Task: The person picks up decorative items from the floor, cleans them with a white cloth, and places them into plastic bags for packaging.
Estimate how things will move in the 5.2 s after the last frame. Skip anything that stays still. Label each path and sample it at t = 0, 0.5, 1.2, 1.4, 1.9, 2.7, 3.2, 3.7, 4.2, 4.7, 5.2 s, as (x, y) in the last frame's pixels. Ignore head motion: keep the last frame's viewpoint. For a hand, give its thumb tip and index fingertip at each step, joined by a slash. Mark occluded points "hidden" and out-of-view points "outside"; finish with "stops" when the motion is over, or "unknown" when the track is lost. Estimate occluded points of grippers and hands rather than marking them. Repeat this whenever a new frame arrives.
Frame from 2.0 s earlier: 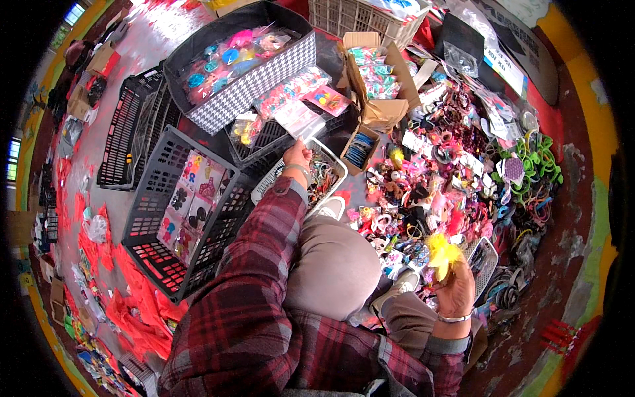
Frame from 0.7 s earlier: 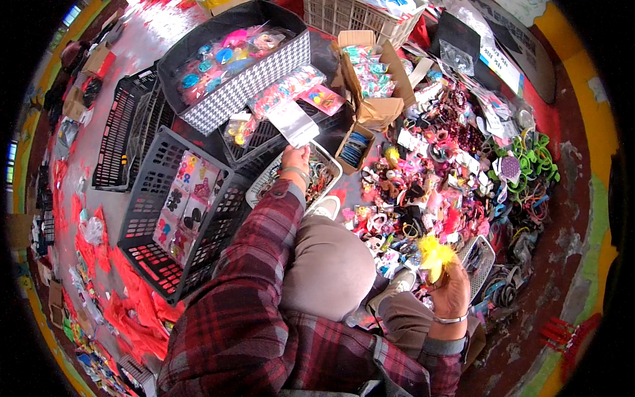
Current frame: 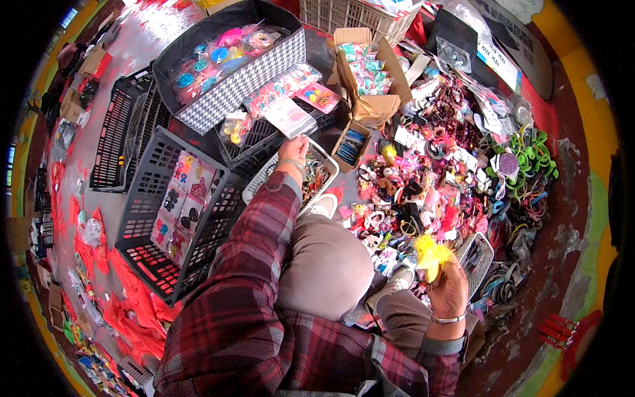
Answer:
yellow feathered star ornament: (432, 255) (421, 251) (427, 255) (427, 255) (443, 283) (485, 304) (479, 296) (478, 313) (476, 301) (467, 297) (469, 302)
clear plastic bag: hidden (273, 135) (316, 140) (344, 146) (425, 153) (496, 255) (479, 266) (470, 282) (482, 249) (467, 264) (481, 257)
left hand: (299, 135)/(298, 135) (263, 130)/(265, 131) (295, 129)/(315, 145) (322, 143)/(333, 154) (407, 147)/(413, 153) (486, 231)/(487, 231) (492, 238)/(479, 247) (483, 269)/(485, 260) (490, 233)/(485, 231) (491, 250)/(492, 250) (487, 245)/(487, 238)
right hand: (446, 260)/(442, 245) (435, 257)/(431, 240) (440, 261)/(437, 246) (440, 264)/(437, 247) (474, 258)/(461, 266) (513, 277)/(510, 266) (505, 271)/(505, 265) (497, 279)/(500, 258) (496, 269)/(493, 259) (490, 264)/(483, 260) (489, 271)/(484, 263)

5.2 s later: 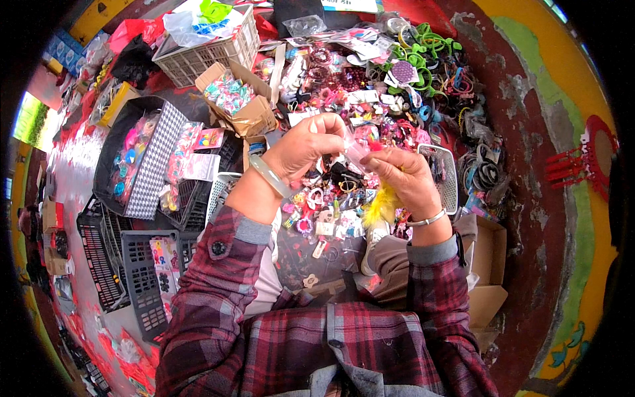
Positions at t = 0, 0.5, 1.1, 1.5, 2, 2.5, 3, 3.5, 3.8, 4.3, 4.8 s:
yellow feathered star ornament: (382, 203) (376, 193) (376, 192) (380, 190) (390, 188) (406, 181) (401, 178) (385, 182) (377, 183) (371, 186) (368, 189)
clear plastic bag: (352, 159) (358, 162) (359, 164) (359, 164) (366, 152) (376, 139) (368, 145) (358, 149) (349, 151) (342, 153) (338, 152)
clear plastic bag: hidden hidden hidden hidden (346, 147) (327, 117) (202, 110) (167, 175) (179, 173) (185, 175) (186, 173)
left hand: (346, 145)/(343, 141) (351, 142)/(353, 132) (353, 151)/(358, 145) (352, 150)/(360, 145) (346, 139)/(351, 142) (306, 108)/(313, 102) (192, 113)/(193, 104) (167, 179)/(166, 174) (180, 182)/(178, 179) (185, 190)/(185, 189) (182, 188)/(180, 185)
right hand: (374, 163)/(367, 161) (379, 153)/(374, 147) (384, 152)/(379, 142) (388, 150)/(383, 141) (394, 145)/(385, 141) (415, 139)/(406, 132) (408, 139)/(401, 133) (386, 141)/(379, 138) (376, 143)/(369, 142) (366, 148)/(360, 147) (363, 150)/(357, 150)

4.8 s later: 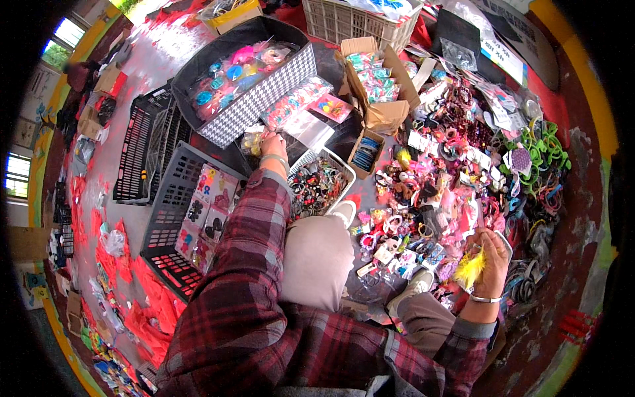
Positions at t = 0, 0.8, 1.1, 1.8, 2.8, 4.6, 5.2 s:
yellow feathered star ornament: (469, 268) (473, 277) (477, 274) (495, 292) (486, 303) (474, 287) (477, 286)
clear plastic bag: (466, 220) (471, 226) (471, 228) (489, 251) (490, 257) (485, 246) (487, 252)
clear plastic bag: (299, 130) (318, 133) stops
left hand: (272, 134)/(271, 130) (283, 144)/(284, 145) (297, 121)/(300, 119) (492, 232)/(500, 222) (487, 246)/(491, 241) (480, 238)/(486, 241) (494, 242)/(493, 245)
right hand: (487, 235)/(482, 230) (492, 243)/(486, 236) (496, 239)/(490, 231) (522, 257)/(519, 245) (503, 266)/(495, 263) (494, 254)/(491, 248) (501, 253)/(497, 248)

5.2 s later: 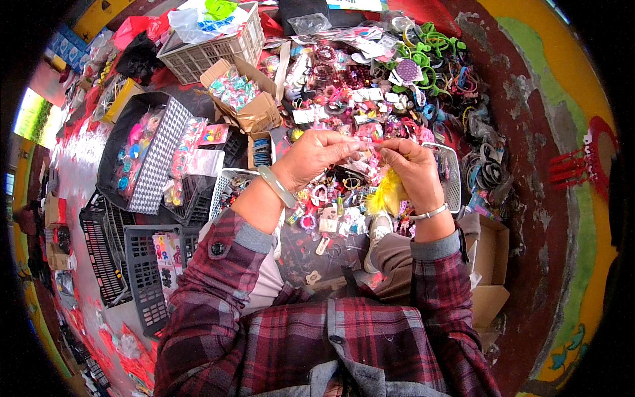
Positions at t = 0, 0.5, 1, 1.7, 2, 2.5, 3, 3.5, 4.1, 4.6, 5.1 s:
yellow feathered star ornament: (385, 195) (394, 196) (398, 189) (398, 208) (394, 208) (381, 201) (382, 202) (381, 207) (384, 200) (383, 147) (365, 167)
clear plastic bag: (365, 159) (365, 157) (344, 110) (363, 158) (367, 165) (361, 157) (364, 155) (360, 163) (364, 160) (353, 155) (355, 156)
left hand: (355, 145)/(364, 149) (350, 140)/(359, 150) (333, 129)/(345, 122) (365, 165)/(371, 136) (365, 172)/(361, 168) (353, 158)/(353, 159) (360, 163)/(359, 162) (351, 163)/(354, 163) (350, 166)/(353, 166) (344, 162)/(340, 167) (343, 159)/(341, 163)
right hand: (384, 151)/(379, 150) (389, 147)/(381, 150) (401, 137)/(386, 138) (385, 170)/(378, 162) (381, 170)/(378, 166) (375, 164)/(374, 165) (375, 163)/(374, 163) (372, 172)/(371, 169) (378, 157)/(375, 159) (403, 142)/(393, 135) (379, 170)/(373, 160)

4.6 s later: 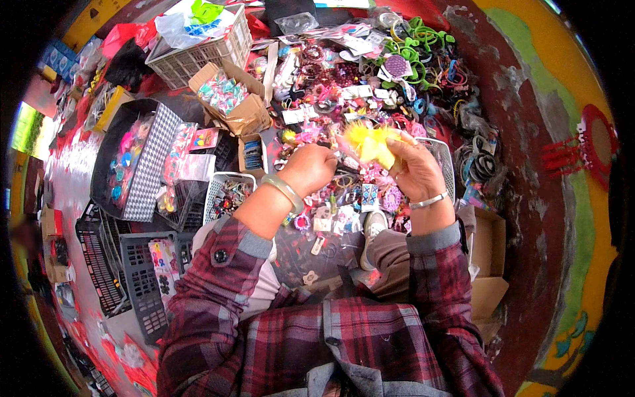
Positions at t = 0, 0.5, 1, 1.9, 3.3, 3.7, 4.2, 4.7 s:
yellow feathered star ornament: (372, 144) (355, 165) (363, 165) (357, 169) (358, 129) (365, 126) (365, 127) (375, 124)
clear plastic bag: (343, 154) (344, 155) (348, 154) (343, 152) (324, 98) (353, 96) (362, 94) (379, 97)
left hand: (334, 161)/(330, 167) (333, 158)/(331, 162) (344, 162)/(346, 163) (348, 153)/(353, 165) (332, 116)/(350, 109) (358, 136)/(370, 124) (351, 138)/(364, 131) (356, 139)/(366, 122)
right hand: (392, 138)/(382, 131) (370, 167)/(363, 158) (369, 163)/(367, 148) (367, 170)/(360, 156) (372, 142)/(373, 135) (375, 141)/(373, 141) stops

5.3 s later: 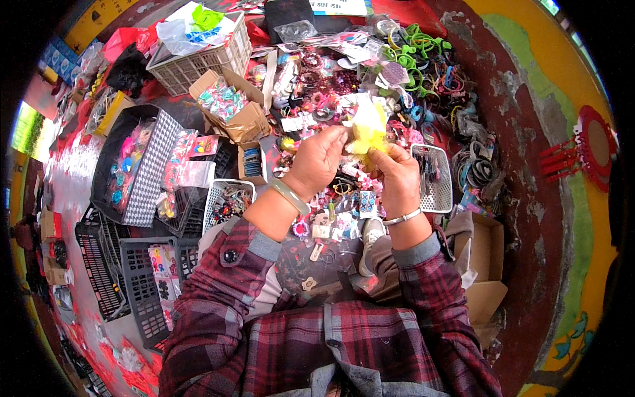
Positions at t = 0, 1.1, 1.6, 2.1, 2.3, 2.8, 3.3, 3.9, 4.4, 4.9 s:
yellow feathered star ornament: (368, 134) (380, 125) (370, 133) (372, 141) (366, 166) (367, 170) (350, 123) (367, 142) (356, 151) (358, 153)
clear plastic bag: (371, 107) (369, 114) (355, 133) (359, 138) (348, 165) (353, 169) (339, 138) (374, 137) (365, 144) (364, 145)
left hand: (345, 141)/(352, 136) (366, 164)/(366, 161) (372, 181)/(378, 174) (335, 125)/(329, 111) (342, 147)/(348, 138) (357, 172)/(366, 153) (335, 130)/(335, 118) (362, 151)/(362, 134) (360, 154)/(366, 142) (359, 147)/(365, 140)
right hand: (373, 151)/(370, 146) (386, 144)/(379, 133) (381, 145)/(377, 136) (393, 143)/(389, 134) (387, 158)/(381, 148) (381, 168)/(382, 161) (415, 131)/(405, 124) (380, 144)/(370, 135) (371, 151)/(362, 141) (377, 150)/(365, 141)

